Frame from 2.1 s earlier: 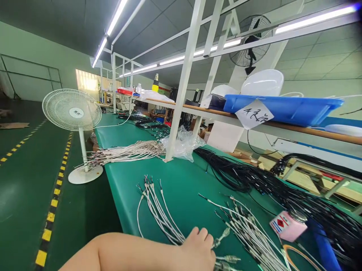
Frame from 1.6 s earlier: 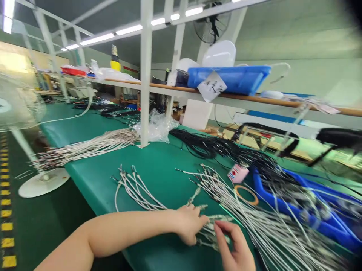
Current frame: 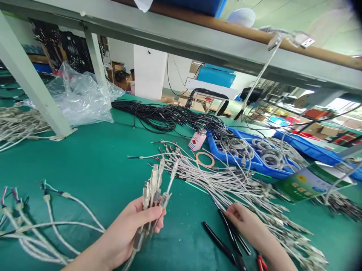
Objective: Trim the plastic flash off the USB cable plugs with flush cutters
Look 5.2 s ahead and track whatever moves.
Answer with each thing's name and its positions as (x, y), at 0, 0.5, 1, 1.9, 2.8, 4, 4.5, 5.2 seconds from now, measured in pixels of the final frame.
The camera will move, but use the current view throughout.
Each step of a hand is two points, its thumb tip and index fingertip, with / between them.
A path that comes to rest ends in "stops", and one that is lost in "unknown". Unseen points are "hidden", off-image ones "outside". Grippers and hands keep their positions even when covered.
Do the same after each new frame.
bundle of silver USB cables: (144, 222) (142, 229) (142, 229) (138, 233) (147, 234) (155, 244) (158, 247) (158, 246)
black flush cutters: (229, 247) (229, 247) (229, 247) (222, 245) (193, 227) (186, 220) (196, 222) (198, 221)
left hand: (167, 205)/(161, 212) (166, 211)/(163, 206) (167, 215)/(160, 213) (163, 208)/(161, 205) (169, 217)/(169, 210) (180, 236)/(176, 238) (186, 240)/(179, 242) (182, 251)/(180, 240)
right hand: (226, 209)/(229, 217) (230, 208)/(232, 210) (224, 212)/(225, 217) (207, 234)/(212, 233) (193, 214)/(183, 222) (191, 226)/(180, 234) (190, 217)/(183, 219) (193, 219)/(193, 226)

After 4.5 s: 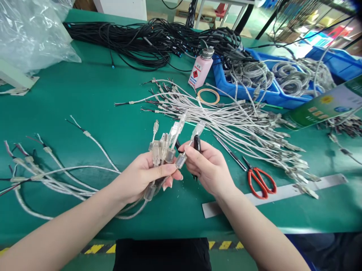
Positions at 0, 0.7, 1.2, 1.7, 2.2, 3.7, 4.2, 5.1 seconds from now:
black flush cutters: (194, 151) (197, 149) (198, 151) (180, 159) (186, 153) (215, 147) (196, 154) (186, 155)
single silver USB cable: (181, 160) (183, 161) (181, 163) (176, 158) (180, 160) (175, 180) stops
left hand: (183, 164)/(176, 167) (179, 172)/(178, 165) (180, 168)/(176, 170) (177, 164)/(174, 169) (182, 165)/(176, 178) (180, 170)/(173, 166) (178, 168)/(169, 166) (182, 174)/(177, 169)
right hand: (187, 146)/(180, 150) (190, 146)/(191, 154) (188, 148)/(192, 157) (181, 161)/(174, 156) (188, 156)/(178, 160) (205, 140)/(200, 147) (188, 147)/(184, 155) (186, 160)/(178, 161)

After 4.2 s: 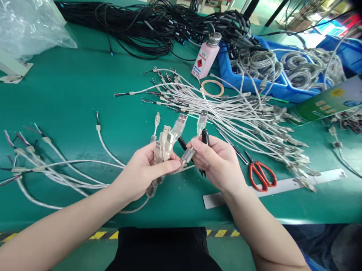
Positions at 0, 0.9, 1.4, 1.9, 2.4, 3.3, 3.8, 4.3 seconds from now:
bundle of silver USB cables: (158, 164) (158, 160) (154, 162) (156, 164) (158, 159) (154, 159) (149, 160) (149, 160)
black flush cutters: (201, 147) (189, 148) (192, 148) (200, 147) (183, 153) (180, 152) (217, 126) (206, 134)
single silver USB cable: (188, 155) (185, 158) (183, 152) (184, 153) (180, 154) (180, 148) (174, 140) (174, 138)
left hand: (182, 160)/(173, 158) (186, 166)/(181, 162) (182, 161)/(179, 160) (181, 157)/(177, 156) (182, 158)/(177, 156) (183, 153)/(176, 154) (175, 149)/(171, 148) (174, 152)/(170, 144)
right hand: (193, 140)/(189, 147) (191, 152)/(182, 154) (196, 141)/(186, 147) (193, 141)/(187, 147) (187, 154)/(183, 156) (186, 151)/(173, 143) (208, 127)/(204, 128) (233, 139)/(232, 141)

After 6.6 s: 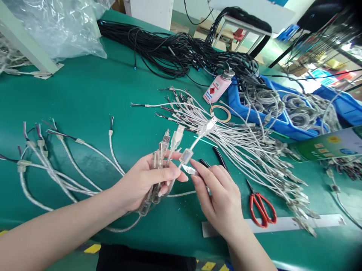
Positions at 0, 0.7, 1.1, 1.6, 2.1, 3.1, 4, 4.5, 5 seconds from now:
bundle of silver USB cables: (155, 177) (155, 179) (154, 178) (152, 178) (152, 179) (155, 181) (165, 182) (165, 181) (159, 176)
slim metal utility knife: (195, 172) (201, 169) (188, 171) (186, 172) (186, 179) (192, 173) (213, 184) (215, 179) (191, 181)
single silver USB cable: (186, 157) (185, 157) (183, 155) (181, 156) (180, 158) (181, 160) (188, 170) (189, 170) (181, 164)
left hand: (185, 169)/(180, 160) (182, 169)/(180, 162) (182, 168)/(180, 163) (184, 171)/(177, 165) (186, 174)/(175, 165) (188, 177)/(189, 167) (195, 186)/(186, 171) (194, 187)/(185, 172) (188, 186)/(175, 168)
right hand: (194, 176)/(191, 161) (200, 173)/(197, 165) (193, 176)/(188, 165) (195, 176)/(189, 163) (195, 180)/(187, 164) (195, 174)/(194, 169) (191, 181)/(188, 188) (198, 179)/(194, 183) (197, 186)/(193, 168)

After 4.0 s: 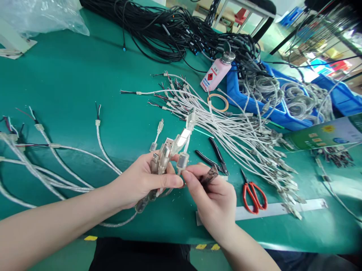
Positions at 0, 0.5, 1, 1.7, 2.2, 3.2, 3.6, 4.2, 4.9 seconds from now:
bundle of silver USB cables: (157, 175) (157, 174) (150, 168) (150, 167) (149, 167) (159, 170) (161, 170) (158, 175) (150, 181)
slim metal utility knife: (208, 177) (210, 172) (189, 175) (188, 169) (186, 171) (202, 174) (202, 175) (214, 159) (283, 158)
single silver USB cable: (182, 162) (183, 161) (175, 155) (173, 154) (173, 154) (180, 164) (180, 166) (185, 167) (192, 192)
left hand: (189, 179)/(181, 163) (188, 179)/(179, 163) (181, 178)/(168, 160) (182, 177)/(167, 159) (182, 177)/(167, 160) (183, 180)/(172, 171) (180, 177)/(171, 170) (190, 188)/(181, 181) (183, 171)/(189, 177)
right hand: (185, 173)/(182, 181) (192, 171)/(188, 175) (191, 178)/(187, 159) (191, 173)/(189, 157) (190, 173)/(183, 162) (181, 176)/(176, 178) (180, 175)/(177, 180) (197, 161)/(189, 159) (256, 154)/(244, 165)

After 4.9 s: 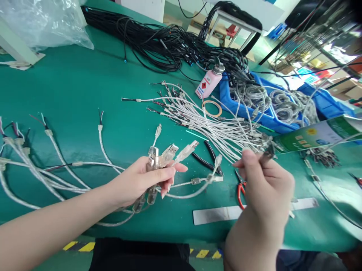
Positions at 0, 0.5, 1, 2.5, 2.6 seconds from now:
bundle of silver USB cables: (150, 179) (148, 170) (155, 179) (150, 173) (149, 170)
slim metal utility knife: (265, 157) (233, 160) (221, 157) (203, 151) (213, 140)
left hand: (179, 169)/(185, 175) (176, 159)/(175, 171) (184, 187)/(183, 182) (178, 162)/(175, 160) (176, 163)/(174, 158)
right hand: (242, 153)/(234, 164) (214, 153)/(206, 169) (211, 147)/(206, 163) (203, 156)/(190, 149) (211, 149)/(198, 148)

